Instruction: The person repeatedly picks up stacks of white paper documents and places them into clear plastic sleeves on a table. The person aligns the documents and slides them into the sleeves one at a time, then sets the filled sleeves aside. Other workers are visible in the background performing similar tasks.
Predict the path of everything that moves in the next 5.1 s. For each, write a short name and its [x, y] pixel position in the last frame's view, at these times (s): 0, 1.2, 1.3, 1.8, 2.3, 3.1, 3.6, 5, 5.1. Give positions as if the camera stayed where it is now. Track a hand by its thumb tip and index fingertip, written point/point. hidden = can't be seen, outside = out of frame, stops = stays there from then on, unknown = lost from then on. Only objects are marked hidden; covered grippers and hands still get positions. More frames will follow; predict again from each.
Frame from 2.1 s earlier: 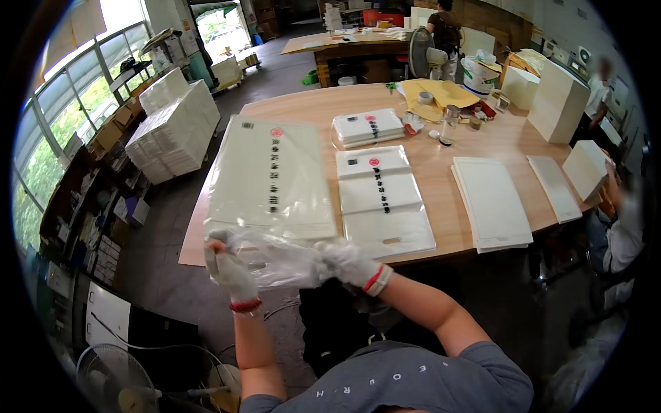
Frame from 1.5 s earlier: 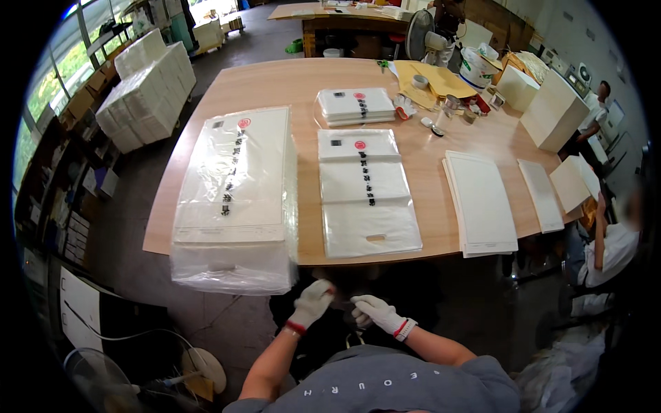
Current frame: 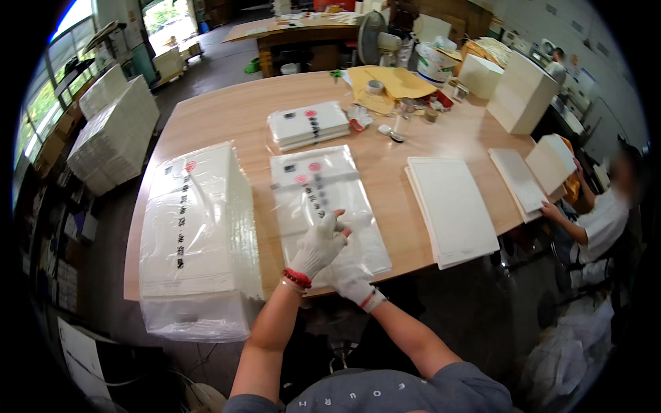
clear printed plastic sleeve: [322, 217] [332, 225] [332, 225] [323, 229] [330, 229] [340, 262] [342, 311] [183, 223] [183, 223]
white paper document set: [452, 209] [419, 277] [420, 274] [417, 259] [347, 280] [347, 306] [343, 313] [183, 223] [183, 223]
left hand: [344, 232]/[341, 214] [391, 311]/[390, 292] [399, 313]/[386, 285] [338, 247]/[318, 216] [367, 281]/[365, 255] [301, 317]/[298, 314] [310, 377]/[309, 367] [266, 328]/[266, 326] [285, 327]/[286, 324]
right hand: [327, 272]/[327, 253] [462, 282]/[452, 281] [445, 284]/[431, 283] [425, 306]/[425, 294] [382, 267]/[392, 249] [389, 305]/[398, 277] [392, 373]/[388, 358] [313, 335]/[307, 328] [325, 335]/[318, 330]

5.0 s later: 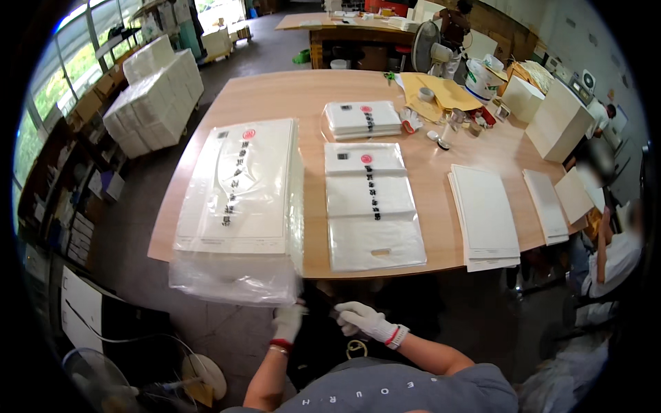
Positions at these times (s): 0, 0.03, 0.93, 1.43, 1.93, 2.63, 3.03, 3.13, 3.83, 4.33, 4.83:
clear printed plastic sleeve: [373, 204] [373, 204] [376, 197] [374, 207] [382, 205] [371, 207] [371, 207] [371, 207] [384, 195] [384, 206] [382, 279]
white paper document set: [485, 213] [485, 213] [485, 213] [485, 213] [488, 216] [447, 276] [444, 263] [439, 265] [400, 260] [381, 273] [381, 293]
left hand: [292, 303]/[292, 302] [312, 304]/[313, 302] [363, 211]/[364, 214] [398, 208]/[394, 193] [390, 242]/[393, 222] [419, 295]/[418, 281] [418, 306]/[425, 281] [414, 276]/[417, 251] [411, 251]/[416, 233] [344, 250]/[339, 238] [339, 336]/[334, 331]
right hand: [344, 314]/[337, 308] [354, 316]/[347, 311] [392, 259]/[395, 258] [369, 247]/[372, 235] [467, 256]/[479, 239] [469, 294]/[468, 291] [433, 282]/[431, 275] [440, 284]/[439, 275] [417, 255]/[430, 243] [422, 251]/[433, 231] [418, 336]/[432, 313]

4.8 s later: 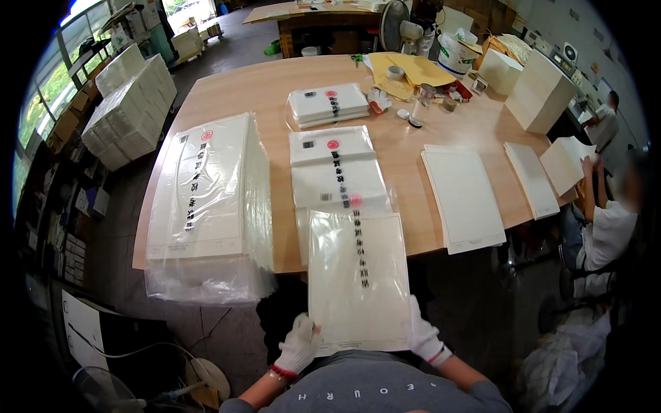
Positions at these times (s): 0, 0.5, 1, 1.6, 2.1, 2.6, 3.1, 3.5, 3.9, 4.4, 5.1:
clear printed plastic sleeve: [357, 268] [355, 281] [255, 208] [203, 183] stops
white paper document set: [358, 283] [355, 281] [255, 202] [203, 183] stops
clear printed plastic sleeve: [338, 181] [338, 181] [338, 181] [338, 181] [343, 191] [344, 189] [340, 193] [351, 195] [346, 197] [346, 197] [339, 193]
white paper document set: [464, 197] [464, 197] [464, 197] [464, 197] [464, 197] [464, 197] [464, 197] [468, 200] [466, 202] [425, 255] [422, 238]
left hand: [319, 330]/[313, 326] [317, 350]/[319, 350] [205, 314]/[210, 311] [279, 302]/[281, 297] [352, 229]/[347, 228] [328, 194]/[332, 195] [363, 204]/[359, 187] [346, 228]/[347, 209] [417, 270]/[421, 269] [391, 280]/[393, 264] [355, 207]/[350, 187]
right hand: [402, 325]/[414, 300] [420, 348]/[415, 336] [323, 270]/[312, 266] [327, 297]/[321, 295] [376, 292]/[370, 290] [380, 245]/[390, 238] [349, 243]/[349, 231] [445, 254]/[457, 230] [453, 245]/[456, 243] [458, 272]/[453, 267] [425, 290]/[429, 277]

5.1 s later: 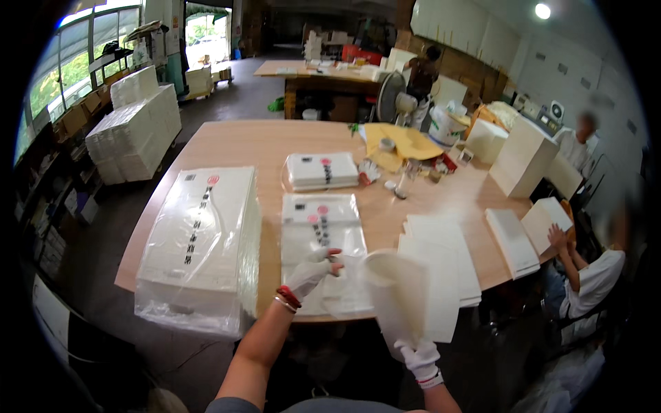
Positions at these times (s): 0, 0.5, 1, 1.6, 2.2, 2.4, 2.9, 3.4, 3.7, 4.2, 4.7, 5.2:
clear printed plastic sleeve: [322, 254] [330, 264] [331, 277] [329, 342] [319, 317] [228, 230] [198, 226] stops
white paper document set: [398, 297] [340, 318] [331, 332] [329, 342] [319, 314] [228, 224] [198, 226] stops
white paper document set: [432, 284] [432, 284] [432, 284] [432, 284] [432, 284] [432, 284] [432, 284] [442, 260] stops
left hand: [336, 267]/[333, 249] [352, 319]/[355, 304] [292, 321]/[288, 313] [293, 401]/[294, 391] [286, 386]/[286, 389] [161, 317]/[167, 319] [215, 349]/[218, 347] [320, 306]/[318, 300] [357, 328]/[357, 319] [329, 298]/[326, 296] [326, 282]/[324, 283] [346, 261]/[346, 252]
right hand: [399, 344]/[403, 332] [371, 311]/[383, 296] [375, 318]/[383, 296] [366, 405]/[360, 398] [349, 363]/[338, 352] [281, 322]/[274, 314] [356, 337]/[345, 335] [448, 296]/[446, 296] [446, 302]/[441, 306] [433, 316]/[430, 319] [334, 291]/[334, 291] [331, 301]/[330, 291]

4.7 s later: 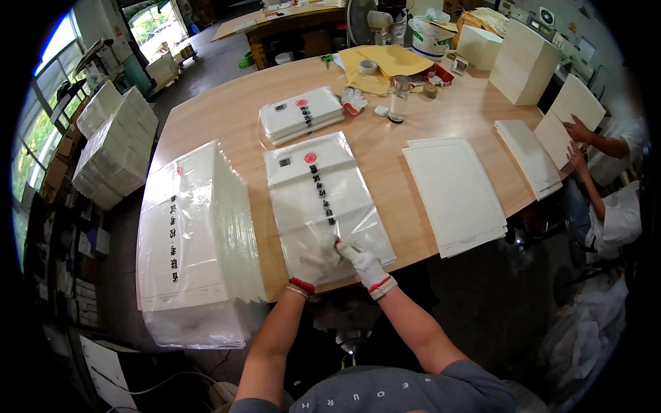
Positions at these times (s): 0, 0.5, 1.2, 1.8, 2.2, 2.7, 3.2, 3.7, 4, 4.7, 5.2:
clear printed plastic sleeve: [326, 206] [323, 215] [321, 229] [323, 223] [323, 223] [323, 223] [315, 228] [333, 228] [342, 230] [347, 250] [356, 312]
white paper document set: [455, 197] [455, 197] [457, 191] [462, 192] [433, 257] [417, 257] [393, 276] [344, 280] [352, 284] [362, 299] [355, 316]
left hand: [332, 242]/[330, 243] [342, 223]/[342, 210] [311, 307]/[307, 291] [369, 333]/[373, 323] [406, 282]/[410, 277] [404, 329]/[400, 294] [335, 222]/[341, 210] [351, 275]/[357, 259] [306, 278]/[301, 265] [312, 304]/[309, 307] [332, 390]/[335, 382]
right hand: [342, 253]/[342, 252] [342, 262]/[338, 253] [446, 239]/[447, 233] [453, 227]/[454, 222] [433, 295]/[430, 291] [405, 286]/[408, 277] [425, 314]/[423, 303] [381, 251]/[393, 227] [389, 250]/[399, 225] [398, 284]/[403, 254] [404, 373]/[402, 356]

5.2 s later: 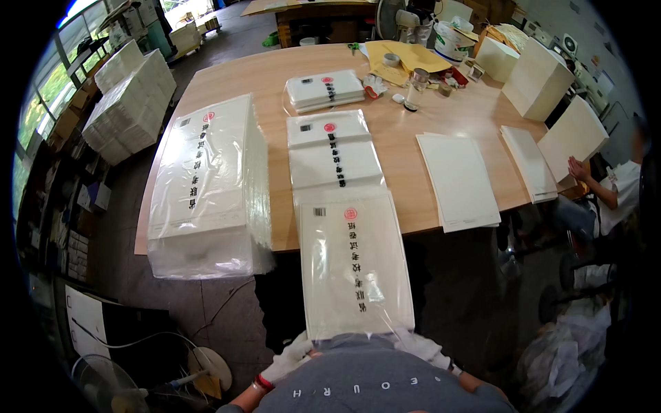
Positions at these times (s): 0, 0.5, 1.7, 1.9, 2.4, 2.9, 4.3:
clear printed plastic sleeve: [354, 268] [351, 250] [200, 161] stops
white paper document set: [354, 268] [351, 247] [200, 161] stops
white paper document set: [459, 181] [459, 181] [459, 181] [459, 181] [459, 181] [459, 181] [427, 228]
left hand: [323, 343]/[326, 336] [336, 312]/[337, 311] [352, 212]/[345, 209] [350, 209]/[344, 209] [322, 168]/[327, 167] [354, 183]/[347, 163] [400, 252]/[401, 243]
right hand: [394, 337]/[393, 319] [409, 296]/[402, 291] [366, 282]/[360, 280] [367, 273]/[361, 272] [372, 210]/[381, 202] [344, 227]/[343, 215] [444, 252]/[442, 249]

